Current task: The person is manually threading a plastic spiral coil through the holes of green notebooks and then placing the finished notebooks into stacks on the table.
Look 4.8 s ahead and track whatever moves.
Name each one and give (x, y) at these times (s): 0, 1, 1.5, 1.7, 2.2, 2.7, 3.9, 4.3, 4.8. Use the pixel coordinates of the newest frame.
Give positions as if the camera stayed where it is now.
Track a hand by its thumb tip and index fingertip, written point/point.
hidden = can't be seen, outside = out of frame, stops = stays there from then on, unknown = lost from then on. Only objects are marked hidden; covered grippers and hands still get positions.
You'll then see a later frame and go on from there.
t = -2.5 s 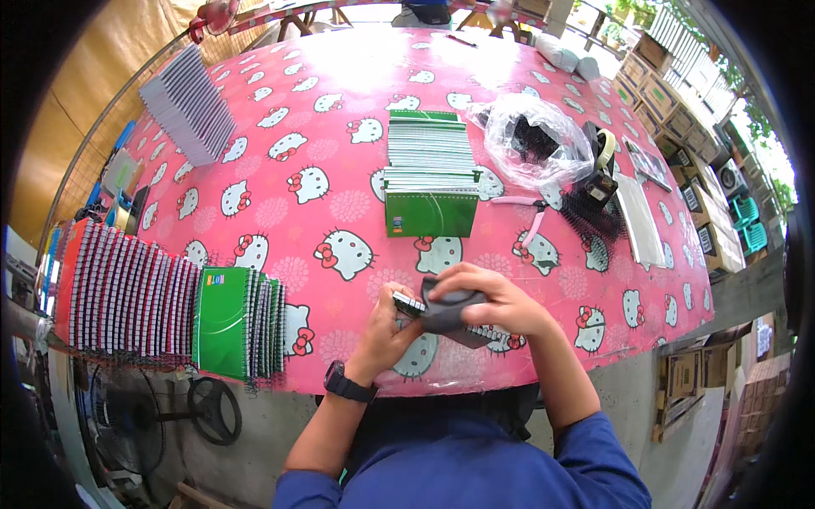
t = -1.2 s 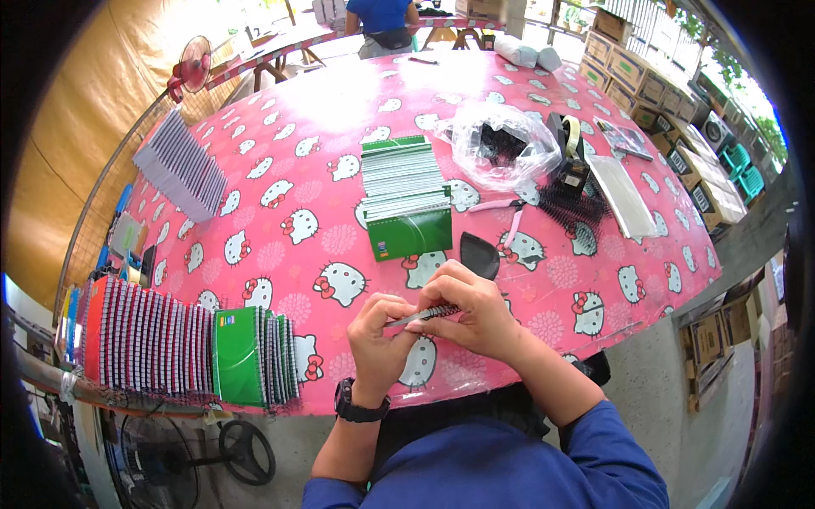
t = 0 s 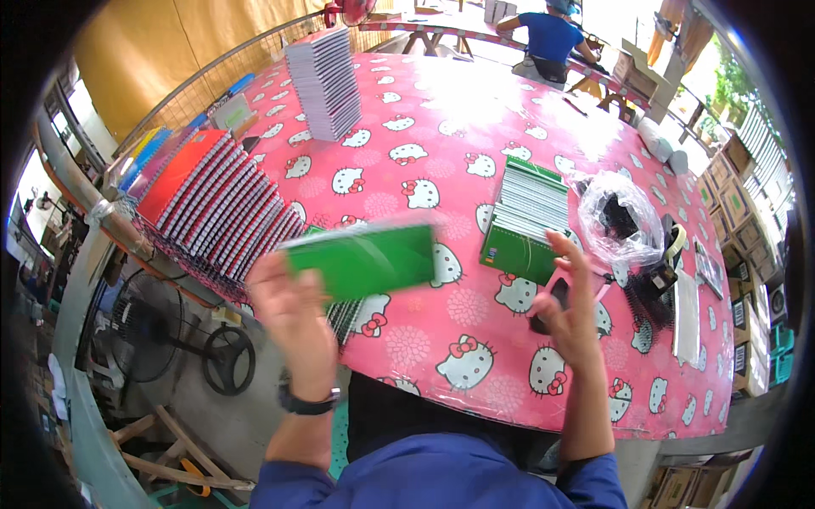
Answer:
green notebook: (360, 261) (311, 271) stops
green notebook: (517, 255) (464, 319) (485, 329) (487, 331) (484, 333) (485, 332) (479, 332) (473, 332) (476, 343)
black rubber pad: (550, 307) (550, 307) (550, 307) (550, 307) (550, 307) (550, 307) (550, 307) (544, 311) (540, 355)
black spiral coil: hidden hidden hidden hidden hidden (553, 352) (530, 352) (543, 382) (539, 378)
left hand: (321, 279)/(293, 259) (456, 318)/(451, 297) (493, 336)/(517, 328) (492, 339)/(516, 333) (498, 342)/(519, 335) (505, 343)/(518, 334) (517, 352)/(520, 343) (512, 367)/(514, 350) (487, 356)/(489, 337)
right hand: (521, 300)/(548, 242) (506, 320)/(506, 314) (611, 293)/(616, 289) (616, 309)/(629, 304) (661, 301)/(664, 291) (537, 354)/(537, 345) (530, 352)/(534, 331) (532, 334)/(547, 291) (541, 369)/(528, 343)

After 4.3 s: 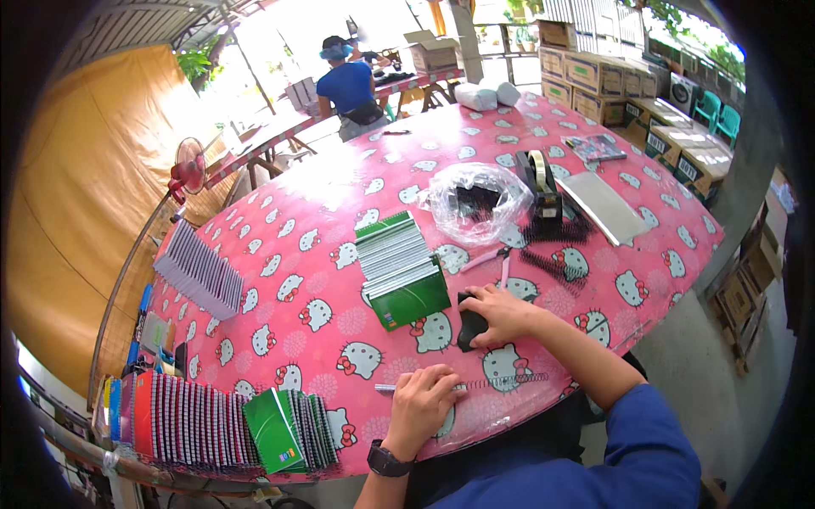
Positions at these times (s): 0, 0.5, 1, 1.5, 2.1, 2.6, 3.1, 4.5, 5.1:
green notebook: (420, 388) (430, 393) (426, 394) (420, 391) (423, 395) (427, 389) (418, 378) (275, 427) (275, 431)
black rubber pad: (471, 323) (478, 368) (465, 378) (459, 365) (446, 360) (469, 322) (458, 324) stops
black spiral coil: (502, 382) (492, 383) (486, 389) (465, 382) (436, 386) (437, 379) (434, 367) hidden hidden
left hand: (465, 392)/(456, 380) (443, 397)/(430, 385) (445, 397)/(424, 364) (418, 388)/(397, 380) (421, 389)/(402, 381) (425, 386)/(405, 378) (431, 376)/(419, 369) (316, 413)/(296, 385) (418, 290)/(419, 273)
right hand: (476, 348)/(462, 307) (485, 378)/(464, 365) (467, 380)/(450, 368) (458, 377)/(439, 370) (438, 378)/(425, 362) (453, 348)/(451, 311) (427, 378)/(422, 359) (451, 327)/(449, 310) (488, 275)/(492, 264)

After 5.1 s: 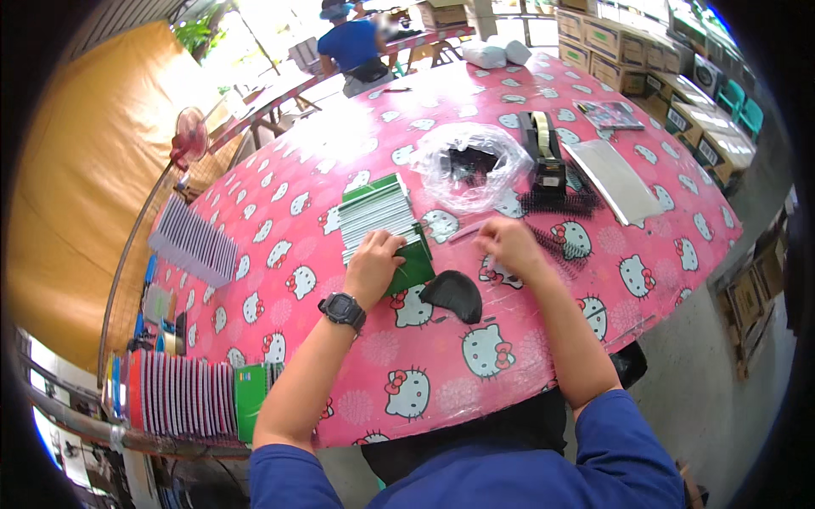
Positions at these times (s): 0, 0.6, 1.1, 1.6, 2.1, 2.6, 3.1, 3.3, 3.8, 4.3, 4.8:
green notebook: (402, 270) (402, 282) (378, 325) (382, 333) (381, 333) (389, 337) (392, 349) (399, 348) (404, 354) (402, 355) (393, 350)
black rubber pad: (455, 295) (455, 295) (455, 295) (455, 295) (455, 295) (455, 295) (454, 319) (456, 321) (456, 303) (446, 323) (433, 328)
black spiral coil: hidden hidden hidden hidden (418, 319) (435, 328) (455, 348) (470, 349) (472, 350) (470, 354) (443, 349)
left hand: (402, 261)/(402, 242) (393, 285)/(396, 269) (383, 323)/(393, 306) (416, 330)/(398, 301) (422, 325)/(406, 315) (426, 339)/(411, 320) (424, 342)/(420, 334) (425, 347)/(419, 337) (415, 355)/(401, 345) (422, 358)/(404, 335) (407, 351)/(338, 314)
right hand: (480, 247)/(485, 235) (535, 212)/(538, 206) (427, 293)/(416, 279) (427, 308)/(422, 295) (426, 318)/(418, 310) (428, 331)/(410, 303) (452, 303)/(450, 286) (452, 326)/(441, 300) (454, 327)/(441, 307) (440, 333)/(428, 323) (433, 332)/(417, 329)

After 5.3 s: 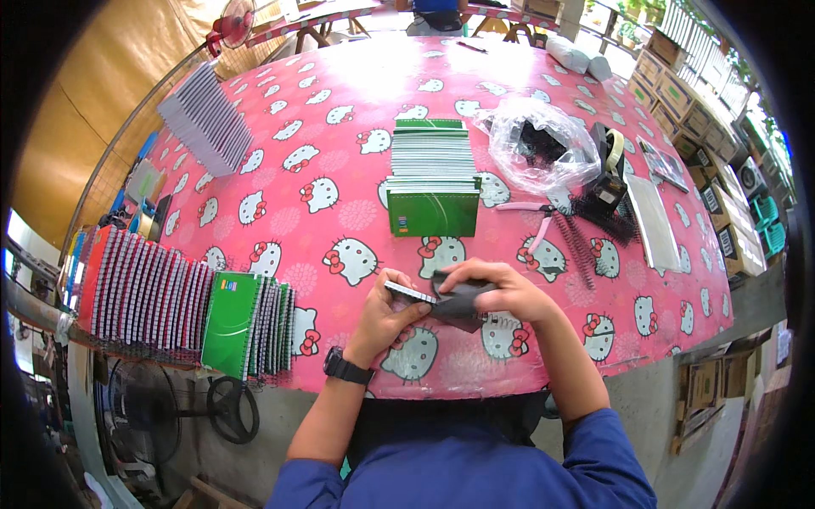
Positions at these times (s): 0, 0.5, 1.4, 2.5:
green notebook: (430, 307) (444, 313) (444, 289) (448, 312)
black rubber pad: (461, 298) (452, 286) (538, 218) (538, 218)
black spiral coil: (439, 303) (446, 307) (458, 274) hidden
left hand: (427, 306)/(406, 287) (436, 312)/(415, 291) (439, 285)/(431, 269) (450, 300)/(436, 289)
right hand: (485, 299)/(455, 287) (456, 299)/(444, 281) (446, 283)/(449, 259) (459, 295)/(456, 283)

